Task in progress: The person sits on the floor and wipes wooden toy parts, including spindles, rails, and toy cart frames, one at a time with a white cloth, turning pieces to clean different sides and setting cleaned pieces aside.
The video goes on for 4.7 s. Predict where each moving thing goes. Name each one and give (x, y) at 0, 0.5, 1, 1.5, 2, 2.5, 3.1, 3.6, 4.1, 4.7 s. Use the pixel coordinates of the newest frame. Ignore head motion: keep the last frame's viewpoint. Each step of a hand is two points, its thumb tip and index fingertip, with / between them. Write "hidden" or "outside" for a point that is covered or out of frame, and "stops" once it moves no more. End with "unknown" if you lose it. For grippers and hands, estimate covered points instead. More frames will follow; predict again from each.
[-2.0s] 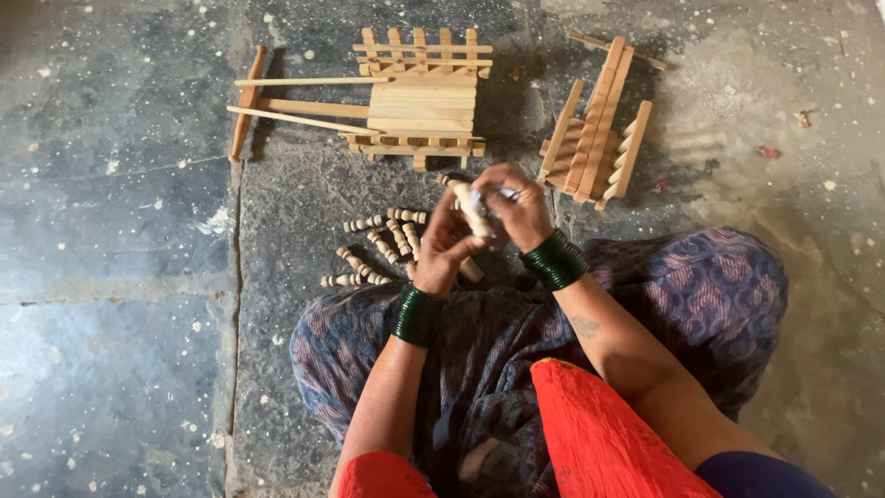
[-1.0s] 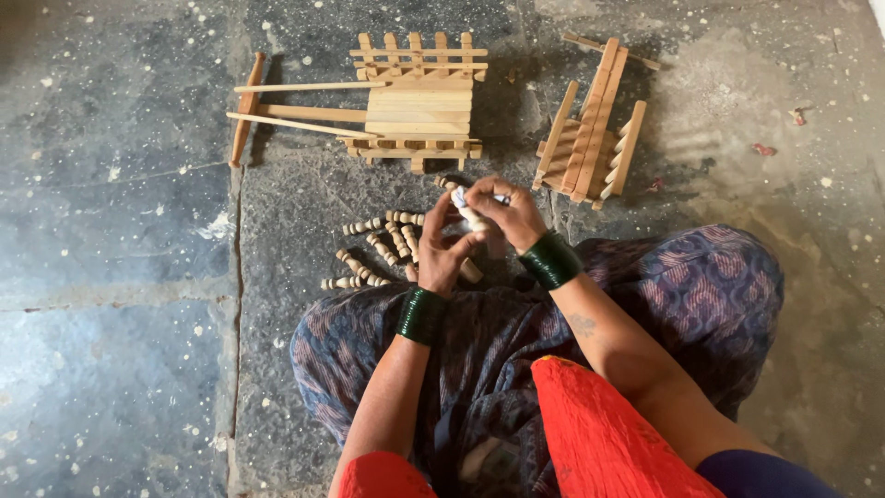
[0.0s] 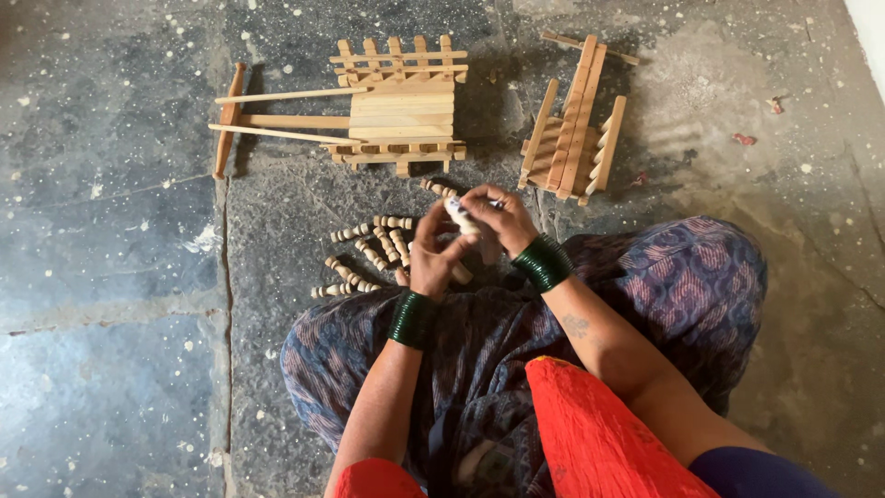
white cloth: (473, 206) (500, 201) (483, 225) (509, 229) (548, 169) (531, 191) (476, 226) (481, 216) (531, 188) (495, 209)
turned wooden spindle: (460, 217) (481, 224) (439, 210) (483, 215) (549, 151) stops
left hand: (474, 240)/(444, 200) (487, 251)/(467, 206) (452, 224)/(421, 194) (477, 243)/(449, 203) (458, 234)/(443, 207) (444, 229)/(433, 205) (445, 225)/(436, 204) (444, 222)/(430, 199) (426, 214)/(450, 212) (443, 216)/(448, 201)
right hand: (469, 206)/(466, 204) (484, 190)/(484, 185) (468, 229)/(450, 204) (495, 239)/(485, 228) (536, 164)/(536, 152) (521, 197)/(515, 191) (472, 213)/(465, 208) (477, 214)/(468, 211) (545, 154)/(543, 144) (492, 184)/(490, 175)

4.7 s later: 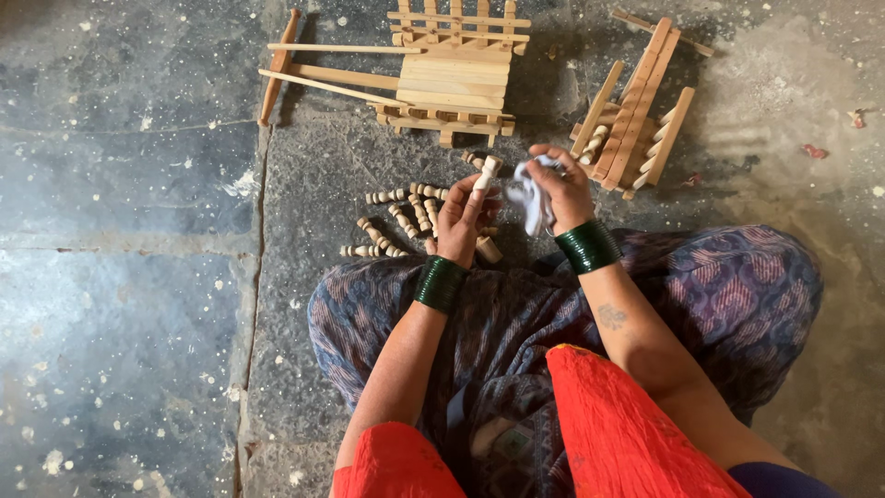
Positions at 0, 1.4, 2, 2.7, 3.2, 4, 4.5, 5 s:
white cloth: (532, 192) (497, 214) (512, 193) (492, 200) (499, 175) (499, 197) (515, 177) (523, 179)
turned wooden spindle: (484, 178) (478, 187) (486, 191) (481, 180) (481, 186) (486, 178) (498, 183) (502, 186)
left hand: (477, 192)/(484, 178) (460, 188)/(470, 166) (468, 189)/(480, 169) (462, 189)/(473, 169) (464, 190)/(476, 172) (472, 191)/(476, 169) (484, 196)/(490, 171) (489, 197)/(495, 175)
right hand: (533, 166)/(533, 156) (478, 212)/(477, 210) (493, 184)/(495, 181) (478, 193)/(476, 194) (492, 164)/(490, 160) (486, 186)/(486, 184) (516, 163)/(512, 158) (522, 171)/(519, 165)

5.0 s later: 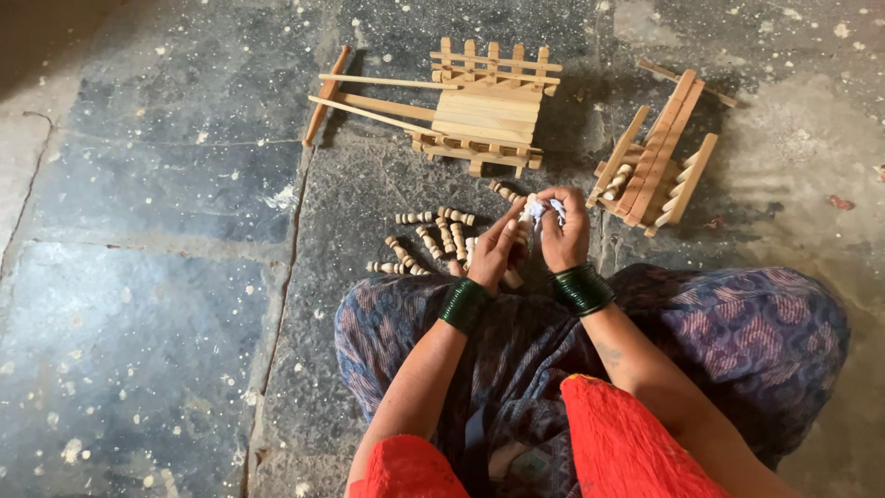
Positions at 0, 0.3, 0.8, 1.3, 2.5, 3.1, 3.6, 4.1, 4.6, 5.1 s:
white cloth: (546, 210) (515, 235) (516, 232) (521, 233) (546, 244) (523, 245) (542, 217) (500, 216) (531, 211) (505, 219)
turned wooden spindle: (526, 216) (507, 208) (506, 207) (499, 204) (536, 218) (514, 231) (533, 237) (494, 225) (528, 230) (509, 228)
left hand: (512, 226)/(519, 205) (493, 216)/(501, 196) (497, 223)/(496, 196) (496, 222)/(488, 193) (523, 232)/(528, 242) (512, 226)/(518, 221) (528, 238)/(531, 226) (502, 226)/(500, 198) (518, 245)/(520, 214) (505, 232)/(500, 195)
right hand: (545, 202)/(543, 196) (504, 227)/(505, 224) (504, 226)/(503, 224) (508, 228)/(511, 222) (529, 213)/(536, 200) (515, 237)/(510, 215) (554, 186)/(559, 166) (510, 235)/(503, 208) (539, 193)/(533, 183) (522, 205)/(506, 199)

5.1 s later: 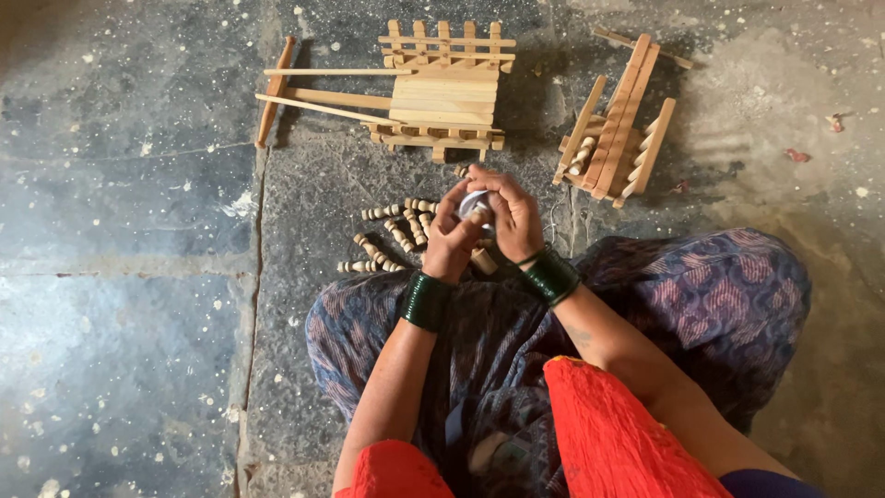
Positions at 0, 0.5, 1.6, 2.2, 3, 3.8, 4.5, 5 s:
white cloth: (474, 205) (478, 202) (528, 232) (557, 219) (577, 208) hidden hidden (515, 187)
turned wooden spindle: (478, 214) (473, 211) (470, 204) (547, 184) (584, 161) stops
wooden peg with thick head: (484, 260) (484, 260) (484, 260) (484, 260) (484, 260) (480, 257) (491, 196) (490, 202)
left hand: (476, 218)/(468, 180) (477, 217)/(463, 174) (483, 220)/(449, 180) (480, 225)/(460, 192) (473, 223)/(471, 201) (472, 221)/(471, 197) (484, 218)/(477, 199) (477, 213)/(484, 209)
right hand: (490, 189)/(473, 184) (494, 189)/(492, 182) (505, 216)/(501, 182) (545, 209)/(538, 202) (582, 180)/(573, 166) (470, 274)/(477, 248) (500, 233)/(492, 218) (524, 173)/(523, 164)

